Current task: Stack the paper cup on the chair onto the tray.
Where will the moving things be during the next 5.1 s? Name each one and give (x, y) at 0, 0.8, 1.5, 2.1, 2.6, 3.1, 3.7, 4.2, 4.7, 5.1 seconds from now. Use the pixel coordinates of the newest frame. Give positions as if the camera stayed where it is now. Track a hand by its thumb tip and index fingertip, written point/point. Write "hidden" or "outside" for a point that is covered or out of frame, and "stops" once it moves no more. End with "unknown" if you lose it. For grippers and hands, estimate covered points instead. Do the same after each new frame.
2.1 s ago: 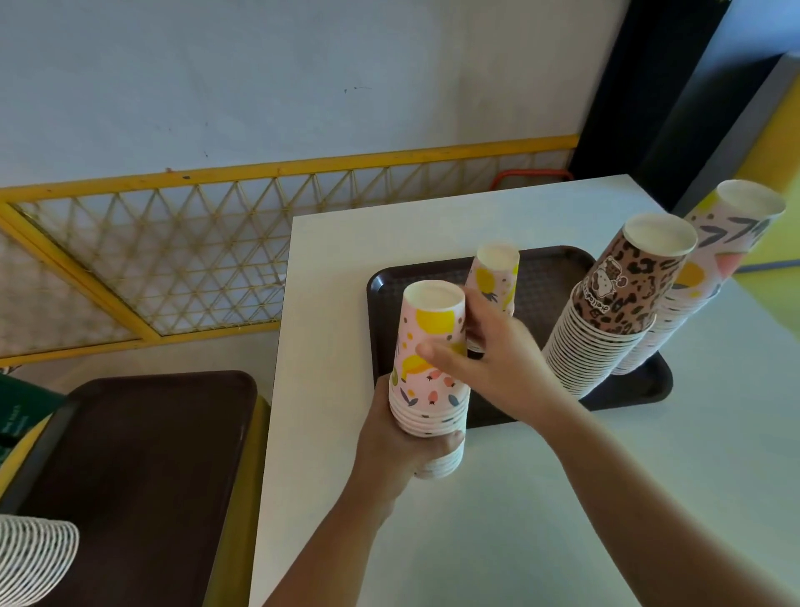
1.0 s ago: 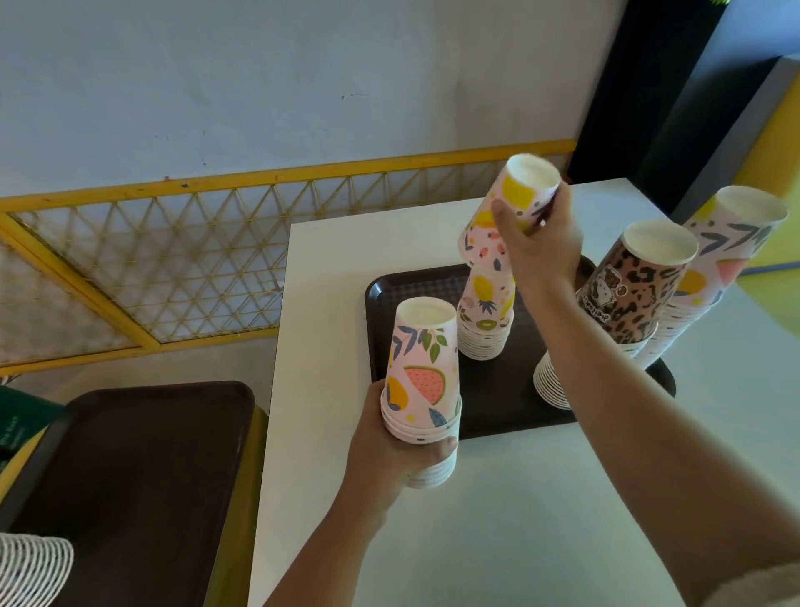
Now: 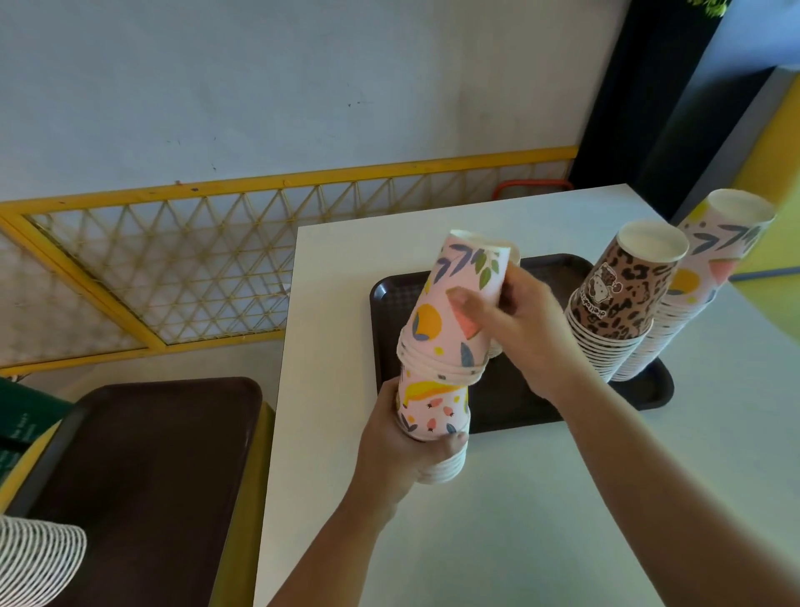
pink fruit-print cup stack: (434, 419) (428, 388) (440, 424) (435, 400) (441, 385) (453, 419) (453, 387) (444, 370) (455, 408) (456, 387)
pink watermelon-print cups: (455, 307) (494, 278) (494, 278) (494, 278) hidden hidden hidden hidden hidden hidden
pink banana-print cups: (434, 407) (427, 368) (442, 349) (515, 194) (500, 253) (500, 253) (500, 253) hidden hidden hidden
pink orange-print cups: hidden hidden hidden (436, 385) (442, 362) (463, 335) (531, 193) (506, 238) stops
pink pineapple-print cups: hidden hidden hidden hidden hidden (453, 415) (453, 375) (442, 354) (471, 314) (532, 157)
left hand: (469, 447)/(432, 387) (464, 433)/(425, 379) (474, 441)/(432, 373) (470, 449)/(428, 387) (475, 431)/(436, 372) (489, 446)/(443, 370) (480, 442)/(441, 383) (482, 420)/(432, 366) (493, 447)/(449, 378) (485, 446)/(447, 385)
right hand: (445, 296)/(453, 281) (492, 224)/(543, 185) (428, 341)/(441, 310) (497, 181)/(545, 147) (433, 330)/(457, 277) (453, 317)/(460, 301) (514, 180)/(555, 149) (424, 335)/(447, 287) (458, 278)/(470, 272) (512, 134)/(566, 105)

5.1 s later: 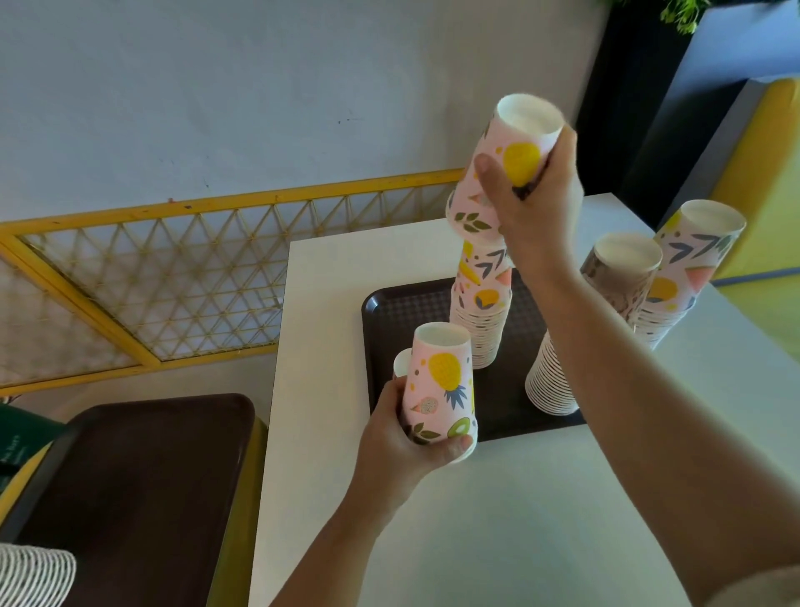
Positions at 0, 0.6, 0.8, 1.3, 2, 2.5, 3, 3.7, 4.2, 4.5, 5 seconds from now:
pink fruit-print cup stack: (440, 388) (430, 224) (460, 137) (496, 221) (475, 285) stops
leopard-print cup stack: (32, 576) (32, 576) (32, 576) (32, 576) (32, 576) (217, 354) outside outside outside outside (333, 505)
pink pineapple-print cups: (502, 171) (487, 218) (487, 218) hidden hidden hidden hidden hidden hidden hidden hidden
leopard-print paper cups: hidden hidden hidden hidden hidden hidden hidden hidden hidden (75, 466) (344, 359)
left hand: (469, 445)/(433, 387) (468, 304)/(413, 232) (475, 226)/(417, 147) (449, 238)/(461, 232) (412, 295)/(412, 273) (263, 362)/(182, 345) (96, 483)/outside outside outside/(65, 595) (191, 603)/(126, 545) (383, 536)/(329, 460)
right hand: (482, 151)/(531, 125) (398, 279)/(428, 215) (414, 181)/(460, 144) (454, 250)/(501, 220) (440, 282)/(461, 244) (311, 380)/(313, 328) outside/(15, 388) outside outside outside/(30, 428) (319, 351)/(344, 313)

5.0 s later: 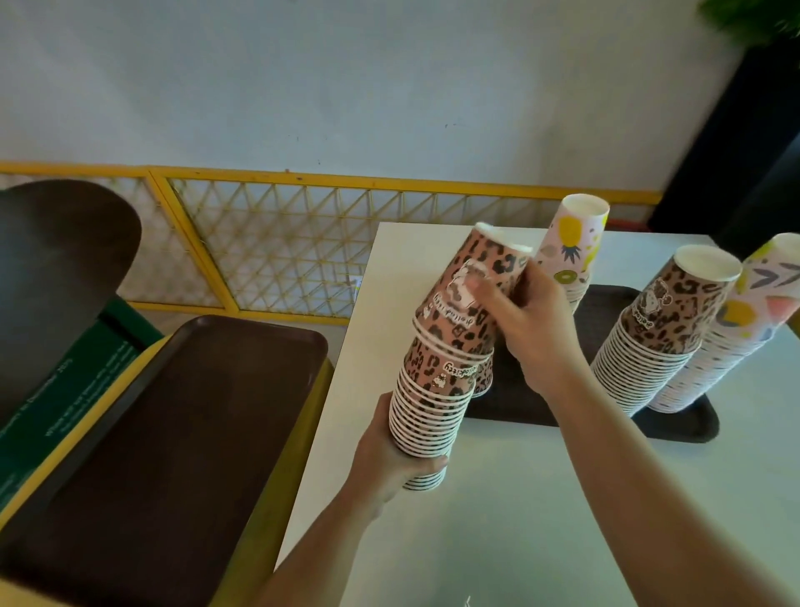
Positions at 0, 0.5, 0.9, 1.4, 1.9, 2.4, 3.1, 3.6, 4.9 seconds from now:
leopard-print cup stack: (429, 411) (446, 371) (439, 368) (444, 406) (442, 375) (448, 374) (452, 387) (451, 379) (450, 388)
leopard-print paper cups: (471, 294) (528, 312) hidden hidden hidden hidden hidden hidden hidden
leopard-print paper cups: hidden (442, 327) (445, 321) (480, 304) (523, 299) (512, 323) (497, 357) hidden hidden
leopard-print paper cups: hidden hidden hidden hidden (441, 344) (454, 338) (533, 275) (515, 323) (515, 323)
leopard-print paper cups: hidden hidden hidden hidden hidden hidden (450, 364) (447, 356) (534, 249)
left hand: (449, 466)/(413, 397) (465, 452)/(423, 388) (455, 440)/(413, 379) (463, 459)/(423, 400) (462, 447)/(419, 387) (465, 443)/(424, 384) (469, 451)/(430, 392) (470, 444)/(430, 385) (469, 444)/(431, 385)
right hand: (464, 277)/(473, 266) (514, 307)/(549, 278) (441, 320)/(456, 287) (475, 292)/(481, 284) (514, 290)/(541, 269) (445, 328)/(460, 285) (542, 251)/(542, 256) (500, 295)/(544, 259) (536, 234)/(554, 227)

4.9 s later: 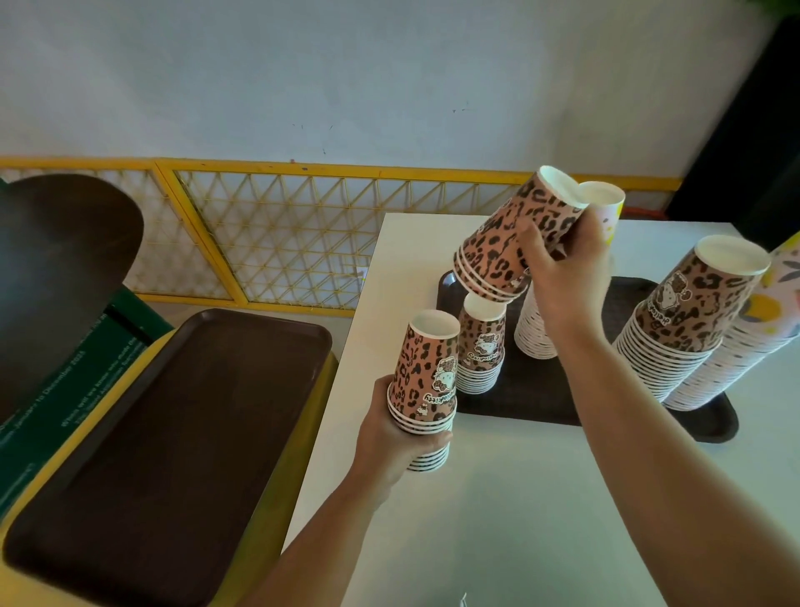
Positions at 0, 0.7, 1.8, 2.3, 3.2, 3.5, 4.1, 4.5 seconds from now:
leopard-print cup stack: (425, 388) (426, 378) (430, 389) (432, 387) (437, 413) (435, 395) (432, 385) (436, 402)
leopard-print paper cups: (518, 235) (483, 318) (483, 318) hidden hidden hidden hidden hidden
leopard-print paper cups: (425, 369) (427, 357) (523, 226) (490, 302) (486, 315) (485, 320) hidden hidden
leopard-print paper cups: hidden hidden (430, 372) (431, 371) (464, 322) (526, 222) (485, 296) (485, 296)
leopard-print paper cups: hidden hidden hidden hidden hidden (435, 383) (432, 375) (438, 366)
left hand: (452, 442)/(414, 380) (461, 432)/(417, 370) (461, 435)/(417, 374) (461, 431)/(417, 372) (467, 442)/(427, 378) (464, 439)/(422, 379) (463, 433)/(425, 374) (465, 436)/(424, 366)
right hand: (522, 217)/(545, 208) (427, 330)/(458, 279) (520, 205)/(550, 183) (476, 282)/(518, 241) (456, 297)/(477, 273) (517, 201)/(560, 178) (441, 343)/(477, 293) (425, 360)/(447, 319)

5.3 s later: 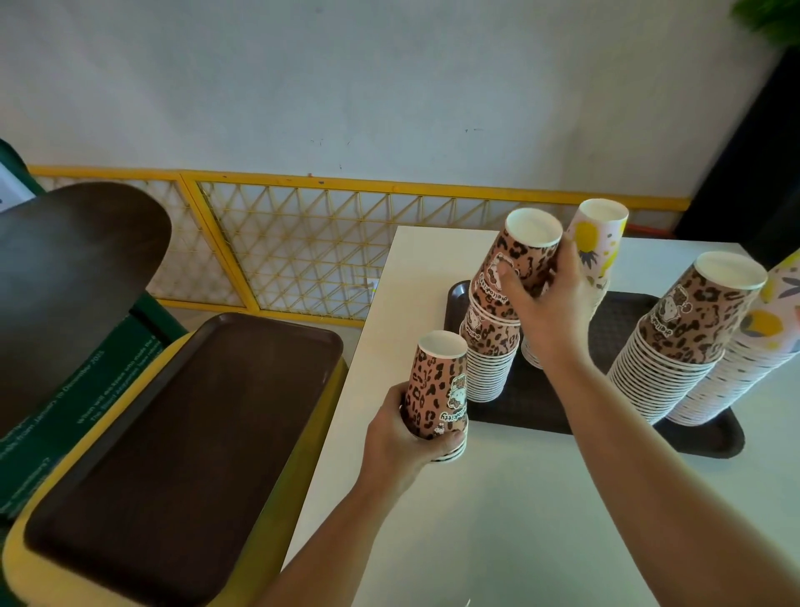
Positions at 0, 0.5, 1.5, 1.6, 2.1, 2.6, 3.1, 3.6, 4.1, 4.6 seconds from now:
leopard-print cup stack: (438, 394) (432, 387) (446, 393) (443, 393) (442, 391) (441, 381) (446, 381) (441, 381) (436, 369) (518, 217)
leopard-print paper cups: (514, 265) (490, 311) (490, 311) (490, 311) hidden hidden hidden hidden hidden hidden
leopard-print paper cups: (438, 384) (432, 377) (502, 264) (535, 219) (491, 295) (491, 295) hidden hidden hidden hidden
leopard-print paper cups: hidden hidden hidden hidden (443, 388) (440, 374) (500, 257) (505, 277) (494, 278) (494, 278)
left hand: (462, 439)/(427, 387) (462, 432)/(426, 382) (472, 445)/(438, 393) (469, 444)/(434, 390) (471, 443)/(434, 388) (471, 437)/(434, 371) (477, 438)/(438, 375) (470, 437)/(431, 375) (463, 427)/(431, 366) (466, 408)/(426, 359)
right hand: (498, 261)/(539, 231) (441, 327)/(478, 284) (498, 247)/(531, 203) (525, 203)/(584, 163) (470, 285)/(540, 234) (415, 377)/(444, 324) (477, 244)/(520, 212) (479, 274)/(524, 235) (407, 382)/(435, 309) (481, 229)/(549, 174)

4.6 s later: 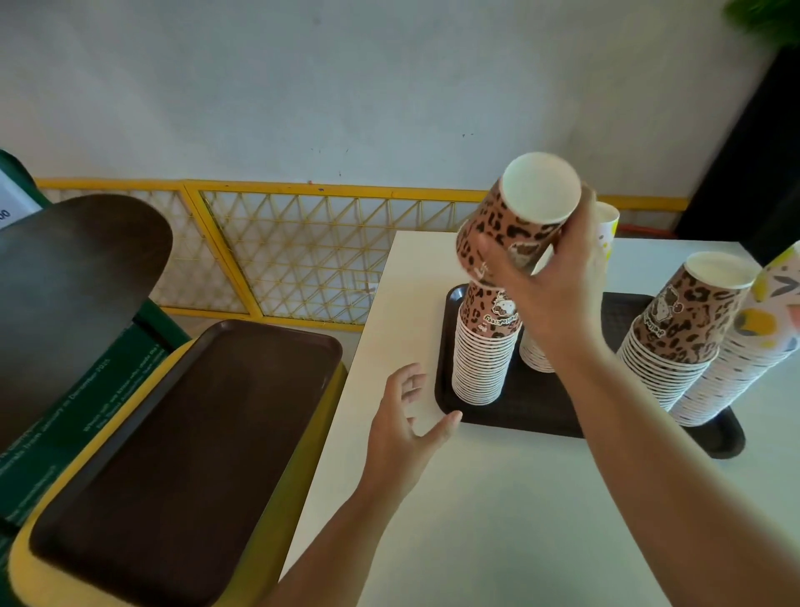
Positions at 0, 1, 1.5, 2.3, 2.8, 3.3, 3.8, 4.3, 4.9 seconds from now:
pink fruit-print cup stack: (605, 232) (605, 232) (605, 232) (605, 232) (605, 232) (605, 232) (588, 224) (560, 244) (515, 216)
pink fruit-print cup stack: (535, 353) (535, 353) (535, 353) (535, 353) (535, 353) (535, 353) (533, 322) (525, 331) (495, 291)
leopard-print cup stack: (515, 223) (443, 277) (478, 307) (515, 296) (604, 303) (623, 287) (623, 287) (623, 287) (573, 293)
leopard-print cup stack: (482, 354) (482, 354) (482, 354) (545, 344) (601, 344) (618, 321) (618, 321) (618, 321) (566, 337)
pink watermelon-print cup stack: (745, 344) (745, 344) (745, 344) (745, 344) (745, 344) (745, 344) (745, 344) (745, 344) (719, 275)
left hand: (466, 412)/(425, 363) (463, 412)/(428, 368) (496, 378)/(418, 329) (539, 362)/(494, 302) (618, 374)/(580, 311) (575, 293)/(529, 238) (562, 305)/(533, 257) (543, 325)/(509, 276) (592, 374)/(534, 304)
right hand: (478, 235)/(545, 181) (422, 305)/(473, 255) (655, 325)/(745, 294) (609, 360)/(683, 322) (616, 357)/(691, 332) (595, 362)/(670, 333) (587, 367)/(650, 335) (588, 389)/(655, 354) (658, 359)/(756, 321)

